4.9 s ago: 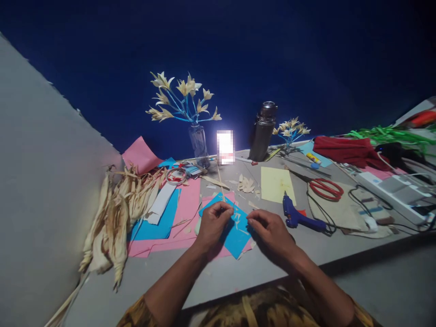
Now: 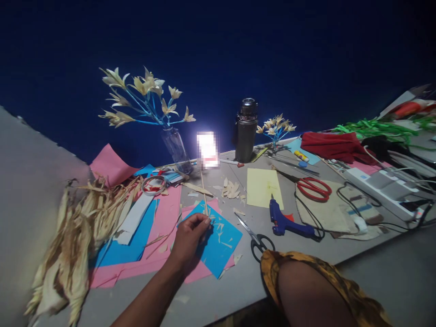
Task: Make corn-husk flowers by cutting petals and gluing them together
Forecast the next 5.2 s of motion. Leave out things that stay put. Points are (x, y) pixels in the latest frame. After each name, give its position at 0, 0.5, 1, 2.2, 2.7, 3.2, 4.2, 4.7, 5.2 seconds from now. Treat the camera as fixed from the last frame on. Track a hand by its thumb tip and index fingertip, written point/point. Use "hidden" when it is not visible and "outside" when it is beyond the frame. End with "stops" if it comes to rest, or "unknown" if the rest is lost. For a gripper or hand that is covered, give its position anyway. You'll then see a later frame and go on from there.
blue hot glue gun: (285, 224) (285, 224) (285, 224) (282, 221) (296, 213) (313, 210) (292, 219) stops
small bunch of thin corn-husk strips: (209, 220) (209, 219) (209, 219) (211, 221) (237, 222) (262, 210) stops
left hand: (213, 220)/(208, 225) (212, 220)/(207, 226) (211, 220)/(207, 225) (212, 221)/(210, 227) (241, 222)/(234, 228) (266, 210)/(260, 212) stops

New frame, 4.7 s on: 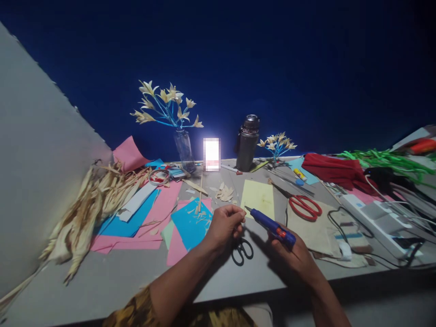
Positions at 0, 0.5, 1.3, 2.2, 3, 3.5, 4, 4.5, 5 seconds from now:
blue hot glue gun: (273, 228) (273, 227) (270, 229) (271, 224) (264, 234) (272, 243) stops
small bunch of thin corn-husk strips: (245, 213) (245, 214) (244, 213) (246, 215) (203, 194) (200, 198) stops
pale corn-husk petal: hidden hidden hidden hidden hidden hidden (228, 193) (217, 196) (207, 199)
left hand: (247, 213)/(244, 216) (247, 214)/(244, 216) (246, 213)/(243, 216) (248, 214)/(245, 216) (204, 196)/(203, 196) stops
right hand: (270, 239)/(267, 239) (270, 239)/(267, 238) (268, 240)/(265, 236) (269, 233)/(270, 237) (270, 230)/(266, 227) (231, 197)/(234, 198) (231, 199)/(227, 192) (219, 200)/(221, 202) (207, 203)/(212, 206)

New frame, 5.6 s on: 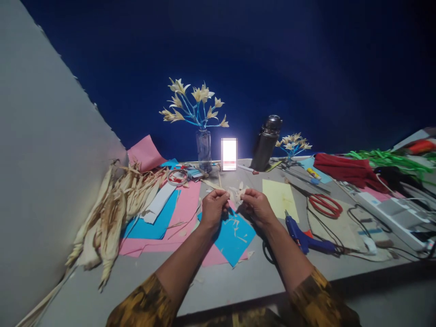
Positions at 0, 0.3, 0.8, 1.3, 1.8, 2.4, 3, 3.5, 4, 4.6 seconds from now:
left hand: (231, 193)/(226, 196) (232, 194)/(227, 197) (236, 198)/(232, 201) stops
right hand: (241, 196)/(242, 195) (241, 196)/(241, 186) (245, 193)/(250, 195) (241, 197)/(246, 198) (247, 191)/(249, 194) (246, 193)/(247, 188) (244, 195)/(239, 194) (242, 198)/(241, 195) (237, 200)/(235, 198) (237, 198)/(240, 191)

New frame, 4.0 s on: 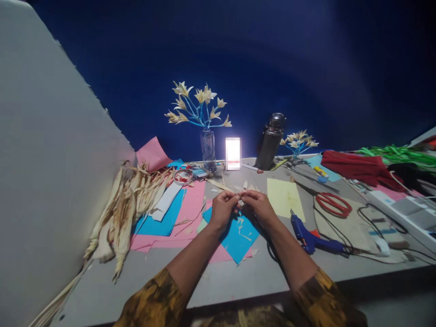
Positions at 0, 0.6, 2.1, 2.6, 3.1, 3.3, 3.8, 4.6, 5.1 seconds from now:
right hand: (241, 198)/(239, 196) (241, 196)/(244, 190) (245, 205)/(244, 186) (245, 198)/(249, 181) (242, 195)/(243, 201) (243, 194)/(243, 200) (241, 194)/(242, 200) (244, 191)/(247, 199) (244, 191)/(248, 200)

